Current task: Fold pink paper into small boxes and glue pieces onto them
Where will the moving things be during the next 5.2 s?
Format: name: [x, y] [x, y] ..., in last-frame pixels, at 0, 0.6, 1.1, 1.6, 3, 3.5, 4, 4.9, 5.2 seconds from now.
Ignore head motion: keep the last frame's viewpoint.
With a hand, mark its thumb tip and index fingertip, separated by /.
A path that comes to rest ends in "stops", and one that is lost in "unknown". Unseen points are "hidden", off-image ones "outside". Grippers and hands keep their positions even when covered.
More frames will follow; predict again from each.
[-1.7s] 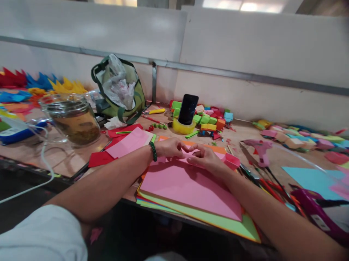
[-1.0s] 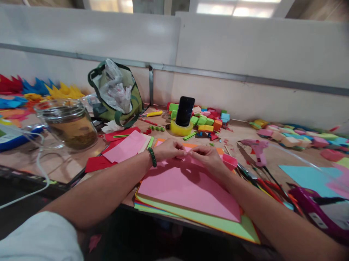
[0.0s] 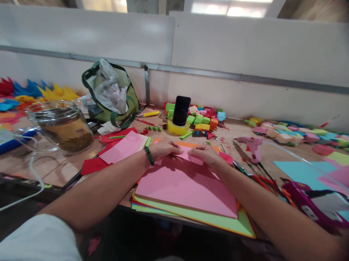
small folded pink paper: [187, 154] [184, 145] [185, 149] [183, 151] [183, 161] [182, 163] [182, 165] [188, 167] [184, 167]
left hand: [188, 153]/[183, 155] [178, 142]/[175, 143] [182, 150]/[176, 150] [182, 150]/[172, 153] [172, 164]/[180, 171] [178, 164]/[180, 165] [178, 171]/[175, 175] [184, 189]/[177, 177] [182, 185]/[176, 176]
right hand: [188, 153]/[191, 155] [200, 145]/[201, 147] [189, 152]/[192, 144] [188, 153]/[189, 144] [187, 159]/[188, 160] [184, 164]/[190, 163] [185, 165]/[191, 163] [199, 165]/[205, 169] [184, 165]/[184, 166]

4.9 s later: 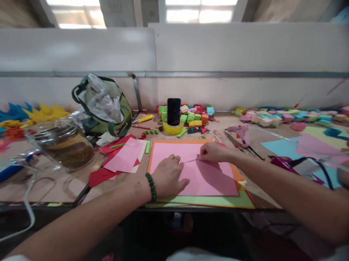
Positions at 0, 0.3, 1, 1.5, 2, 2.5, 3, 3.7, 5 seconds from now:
small folded pink paper: [189, 161] [185, 162] [185, 162] [179, 160] [177, 157] [176, 148] [181, 155] [179, 158] [185, 160]
left hand: [189, 181]/[180, 172] [187, 178]/[179, 172] [182, 174]/[176, 172] [176, 162]/[176, 161] [176, 158]/[174, 146] [177, 152]/[173, 145] [175, 149]/[171, 153] [176, 150]/[172, 158] [179, 151]/[178, 156]
right hand: [198, 157]/[203, 160] [185, 160]/[185, 161] [194, 158]/[199, 161] [189, 161]/[186, 162] [182, 159]/[183, 157] [182, 152]/[181, 150] [185, 149]/[189, 149] [185, 145]/[185, 149] [179, 147]/[180, 150]

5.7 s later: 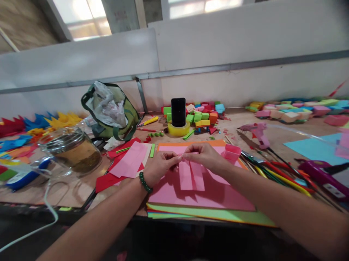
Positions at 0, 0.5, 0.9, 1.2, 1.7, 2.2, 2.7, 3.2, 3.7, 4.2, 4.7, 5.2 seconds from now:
left hand: [182, 156]/[180, 163] [189, 175]/[189, 176] [188, 176]/[187, 182] [189, 176]/[187, 181] [188, 177]/[186, 179] [189, 187]/[188, 183] [187, 189]/[187, 188] [186, 193]/[188, 186] [186, 196]/[186, 189] [186, 195]/[185, 192] [199, 199]/[185, 180] [182, 171]/[183, 166]
right hand: [182, 155]/[186, 157] [189, 158]/[194, 158] [191, 159]/[193, 160] [183, 161]/[194, 157] [184, 161]/[194, 155] [185, 160]/[194, 156] [193, 169]/[191, 162] [183, 168]/[191, 164] [188, 162]/[196, 159] [188, 161]/[197, 161] [206, 174]/[192, 164] [193, 160]/[193, 158]

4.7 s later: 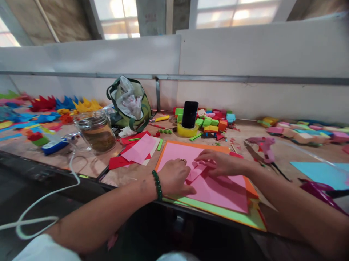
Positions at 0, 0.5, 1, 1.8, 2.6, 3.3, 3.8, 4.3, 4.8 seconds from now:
small folded pink paper: [196, 171] [191, 166] [192, 163] [197, 159] [197, 154] [196, 150] [197, 158] [199, 154] [198, 155]
left hand: [197, 192]/[186, 175] [185, 167]/[186, 163] [194, 175]/[189, 163] [197, 162]/[189, 165] [200, 161]/[192, 166] [199, 152]/[197, 157] [200, 151]/[193, 159] [198, 149]/[197, 150] [192, 154]/[192, 138]
right hand: [207, 173]/[195, 162] [197, 159]/[196, 158] [195, 165]/[194, 157] [198, 155]/[201, 157] [200, 153]/[202, 147] [203, 149]/[204, 143] [205, 149]/[205, 142] [202, 151]/[205, 140] [202, 154]/[204, 141]

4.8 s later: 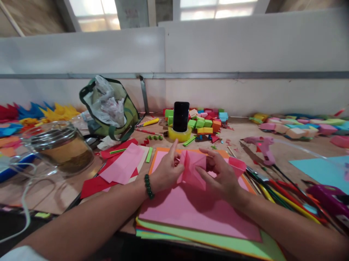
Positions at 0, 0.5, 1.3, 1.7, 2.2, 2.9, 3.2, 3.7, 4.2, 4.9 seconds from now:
small folded pink paper: [194, 168] [194, 163] [196, 174] [196, 172] [194, 178] [195, 175] [200, 170] [191, 162] [193, 167] [193, 164]
left hand: [186, 166]/[185, 146] [188, 159]/[186, 162] [192, 166]/[183, 172] [185, 166]/[191, 163] [194, 169]/[193, 173] [191, 167]/[189, 173] [186, 161]/[185, 163] [186, 167]/[183, 167] [190, 163]/[185, 164] [195, 167]/[187, 152]
right hand: [198, 167]/[199, 150] [203, 157]/[205, 145] [197, 165]/[199, 170] [206, 160]/[199, 162] [196, 169]/[195, 170] [199, 166]/[201, 172] [203, 160]/[207, 166] [209, 171]/[198, 146] [199, 174]/[197, 170] [196, 166]/[198, 150]

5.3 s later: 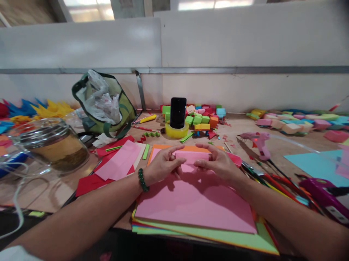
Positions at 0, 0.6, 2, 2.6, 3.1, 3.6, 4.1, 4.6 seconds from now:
small folded pink paper: [191, 161] [189, 160] [189, 161] [188, 158] [188, 157] [190, 160] [188, 152] [199, 173]
left hand: [189, 159]/[184, 147] [189, 162]/[182, 175] [187, 155]/[184, 166] [190, 161]/[179, 141] [188, 157]/[176, 139] [190, 162]/[179, 142] [184, 155]/[180, 142] [190, 171]/[185, 150]
right hand: [194, 160]/[196, 146] [199, 158]/[194, 148] [193, 167]/[195, 144] [202, 160]/[205, 137] [202, 157]/[205, 138] [204, 156]/[208, 134] [206, 155]/[207, 137] [197, 166]/[194, 160]

